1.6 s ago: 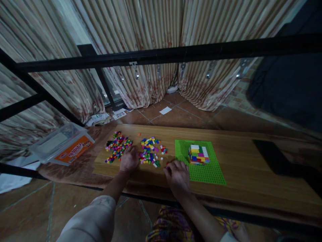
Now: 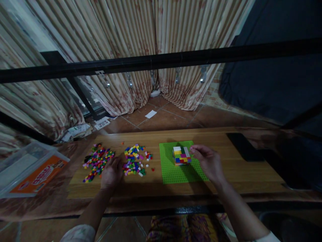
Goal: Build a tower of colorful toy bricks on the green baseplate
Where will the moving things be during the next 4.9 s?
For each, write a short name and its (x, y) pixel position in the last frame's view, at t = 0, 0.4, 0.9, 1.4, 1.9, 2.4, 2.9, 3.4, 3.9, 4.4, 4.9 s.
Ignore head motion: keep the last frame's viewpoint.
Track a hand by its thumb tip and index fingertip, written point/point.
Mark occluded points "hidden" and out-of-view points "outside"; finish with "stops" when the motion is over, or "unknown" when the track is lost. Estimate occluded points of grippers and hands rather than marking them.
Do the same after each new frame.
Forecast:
small pink brick: (191, 149) (176, 162) (154, 173) (155, 171) stops
small red brick: (153, 169) (153, 169) (153, 169) (150, 167) (185, 148) (181, 146) (180, 146) (179, 147) (180, 149) hidden hidden
right hand: (191, 149)/(191, 149) (176, 162)/(174, 161) (156, 174)/(154, 175) (153, 168)/(150, 170) (186, 148)/(185, 146) (184, 147)/(178, 142) (184, 147)/(176, 141) (182, 148)/(175, 144) (185, 142)/(181, 142) (179, 147)/(177, 149) (182, 148)/(179, 146)

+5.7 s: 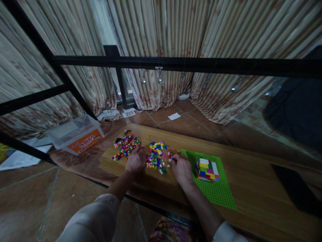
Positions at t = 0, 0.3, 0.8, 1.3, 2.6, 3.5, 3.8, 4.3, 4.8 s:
small red brick: (172, 158) (173, 157) (217, 166) (211, 159) stops
small white brick: hidden hidden hidden hidden hidden hidden (171, 155) (170, 157) (177, 169)
right hand: (175, 160)/(172, 160) (176, 160)/(170, 157) (218, 168)/(214, 166) (213, 161)/(209, 159) (216, 159)/(212, 157) (179, 173)/(175, 171) (176, 161)/(172, 158) (172, 159)/(169, 159) (178, 171)/(174, 170)

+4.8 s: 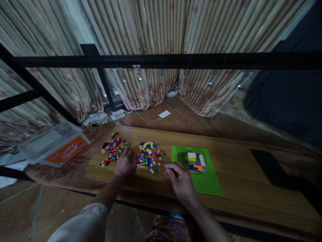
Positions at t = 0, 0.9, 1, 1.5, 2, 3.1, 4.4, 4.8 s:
small white brick: (166, 167) (205, 157) (204, 157) (198, 154) (198, 155) hidden hidden hidden
right hand: (167, 169)/(163, 168) (207, 159)/(203, 158) (206, 157)/(202, 157) (199, 156)/(198, 154) (199, 157)/(198, 150) (210, 152)/(208, 149) (167, 174)/(164, 171) (153, 175)/(152, 173)

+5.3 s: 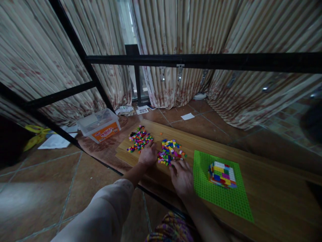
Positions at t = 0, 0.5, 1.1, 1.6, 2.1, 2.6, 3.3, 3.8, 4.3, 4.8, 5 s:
small green brick: (176, 166) (177, 164) (229, 174) (242, 167) (230, 163) (228, 163) hidden hidden hidden hidden hidden
right hand: (172, 167)/(170, 163) (179, 165)/(176, 162) (236, 179)/(235, 174) (241, 169)/(239, 165) (231, 167)/(228, 162) (231, 168)/(226, 162) (259, 173)/(257, 170) (190, 179)/(186, 178) (190, 172)/(186, 171) (188, 170)/(184, 171) (187, 165)/(183, 165)

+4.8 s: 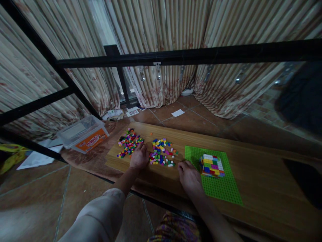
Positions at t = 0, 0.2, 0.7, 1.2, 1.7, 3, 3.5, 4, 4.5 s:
small red brick: (174, 151) (174, 151) (171, 152) (172, 150) (216, 163) (217, 155) (214, 156) (222, 159) (222, 159)
right hand: (181, 167)/(177, 169) (179, 163)/(176, 163) (172, 155)/(171, 153) (172, 156)/(170, 156) (213, 165)/(211, 160) (222, 156)/(214, 155) (219, 157)/(212, 156) (221, 164)/(219, 154) (208, 174)/(208, 151)

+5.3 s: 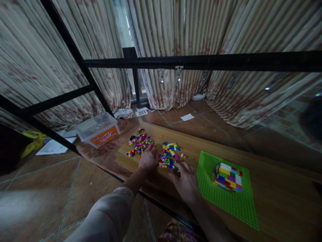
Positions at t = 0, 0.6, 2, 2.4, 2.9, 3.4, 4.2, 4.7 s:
short stack of green, yellow, orange and pink bricks: hidden (174, 158) (187, 166) (221, 221) outside (199, 216) (180, 172) (182, 172)
left hand: (157, 152)/(159, 151) (156, 152)/(158, 150) (156, 151)/(158, 146) (229, 236)/(224, 219) outside (208, 230)/(200, 209) (182, 175)/(179, 169) (184, 176)/(182, 169)
right hand: (171, 173)/(172, 165) (174, 157)/(173, 155) (194, 173)/(188, 175) (242, 229)/(227, 229) outside (210, 214)/(207, 215) (184, 172)/(183, 174) (184, 171)/(182, 175)

